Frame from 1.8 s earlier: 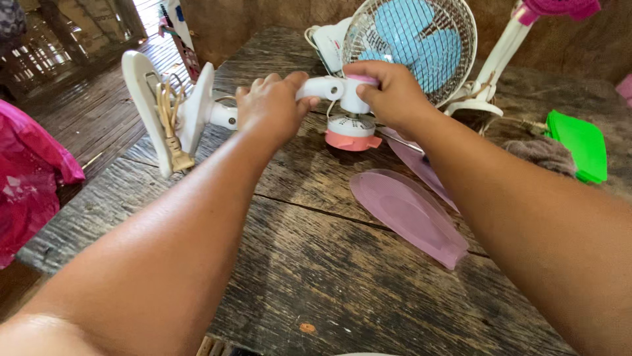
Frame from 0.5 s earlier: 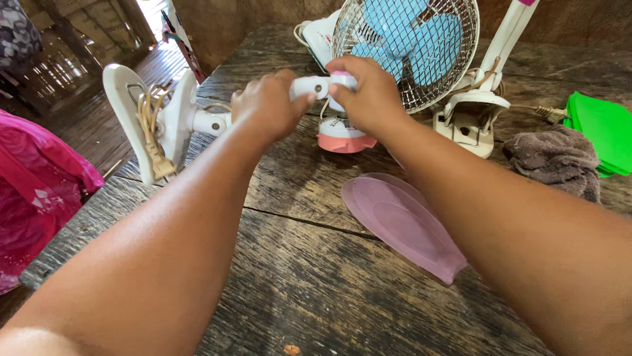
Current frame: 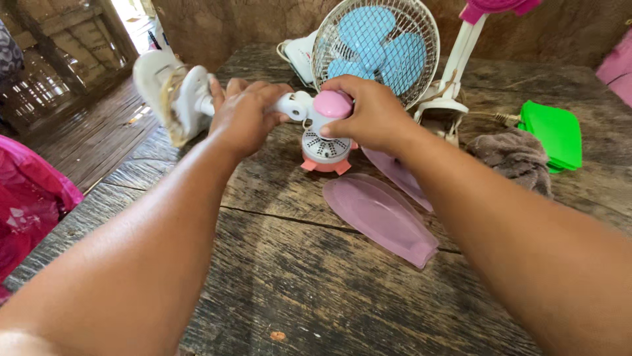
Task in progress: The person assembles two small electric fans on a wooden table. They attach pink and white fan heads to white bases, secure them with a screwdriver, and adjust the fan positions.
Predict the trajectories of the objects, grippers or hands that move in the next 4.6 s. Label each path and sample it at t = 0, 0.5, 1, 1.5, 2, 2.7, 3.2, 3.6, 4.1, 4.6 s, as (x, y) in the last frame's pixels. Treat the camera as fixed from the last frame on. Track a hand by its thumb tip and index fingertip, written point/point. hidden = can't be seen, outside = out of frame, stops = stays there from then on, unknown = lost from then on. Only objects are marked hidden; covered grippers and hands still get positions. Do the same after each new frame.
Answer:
white clip fan with light pink head: (276, 107) (277, 108) (277, 106) (247, 99) (239, 96) stops
screwdriver with dark blue handle: (385, 146) (385, 146) (393, 150) (401, 155) (363, 126) (334, 127) (331, 114) (332, 110) (330, 113) (333, 118)
left hand: (287, 119)/(291, 92) (264, 105)/(268, 108) (312, 125)/(268, 92) (239, 120)/(240, 91) (234, 120)/(217, 84) (226, 121)/(209, 97) (223, 121)/(209, 95) (224, 120)/(212, 95) stops
right hand: (328, 136)/(327, 100) (272, 154)/(301, 114) (309, 144)/(294, 112) (413, 181)/(411, 153) (381, 150)/(375, 126) (355, 145)/(347, 120) (359, 135)/(349, 110) (360, 130)/(347, 105) (358, 134)/(348, 108) (358, 137)/(350, 112)

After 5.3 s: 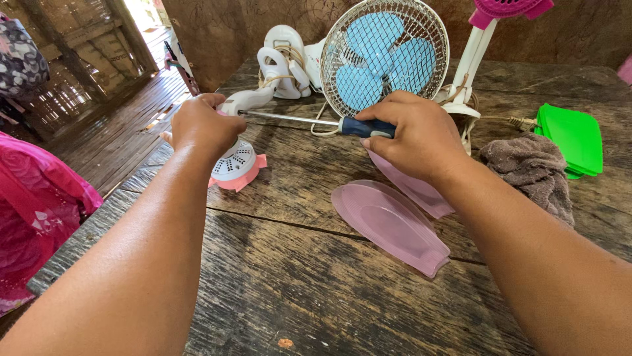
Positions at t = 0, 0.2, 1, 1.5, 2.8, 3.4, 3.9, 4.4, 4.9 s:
white clip fan with light pink head: (247, 101) (247, 100) (246, 102) (247, 101) (253, 106) (308, 112) (302, 109) (300, 16) (298, 38)
screwdriver with dark blue handle: (340, 125) (339, 125) (338, 112) (338, 111) (417, 140) (463, 176) (421, 112) stops
left hand: (240, 128)/(225, 102) (241, 124)/(224, 98) (236, 125)/(225, 101) (237, 126)/(227, 102) (254, 129)/(231, 105) (292, 120)/(303, 99) (305, 130)/(317, 98) outside outside
right hand: (366, 144)/(359, 118) (365, 144)/(359, 118) (361, 131)/(362, 107) (365, 122)/(364, 110) (433, 156)/(435, 136) (453, 166)/(460, 146) (305, 159)/(311, 124) outside outside

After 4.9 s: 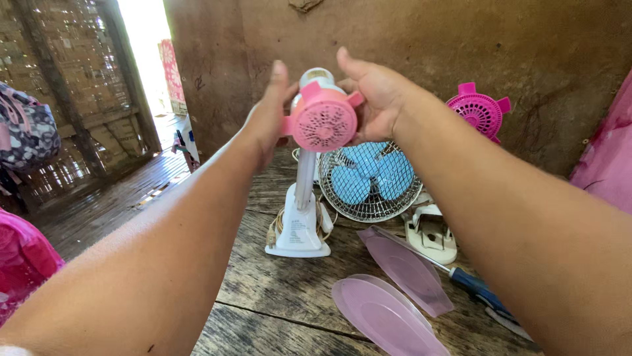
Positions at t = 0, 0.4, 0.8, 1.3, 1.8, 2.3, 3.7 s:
white clip fan with light pink head: (308, 163) (298, 168) (288, 161) (288, 155) (294, 154) (311, 162) (305, 158)
white clip fan with magenta head: (472, 121) (472, 121) (472, 121) (472, 121) (472, 121) (437, 176) (457, 169)
left hand: (275, 65)/(307, 85) (293, 158)/(301, 156) (298, 177)/(288, 173) (298, 168)/(291, 161) (303, 164)/(302, 163) (320, 173)/(316, 172) (323, 175)/(328, 162)
right hand: (343, 53)/(314, 93) (334, 95)/(314, 107) (330, 171)/(330, 159) (371, 158)/(394, 129) (378, 158)/(410, 136) (391, 164)/(422, 140) (390, 214)/(414, 172)

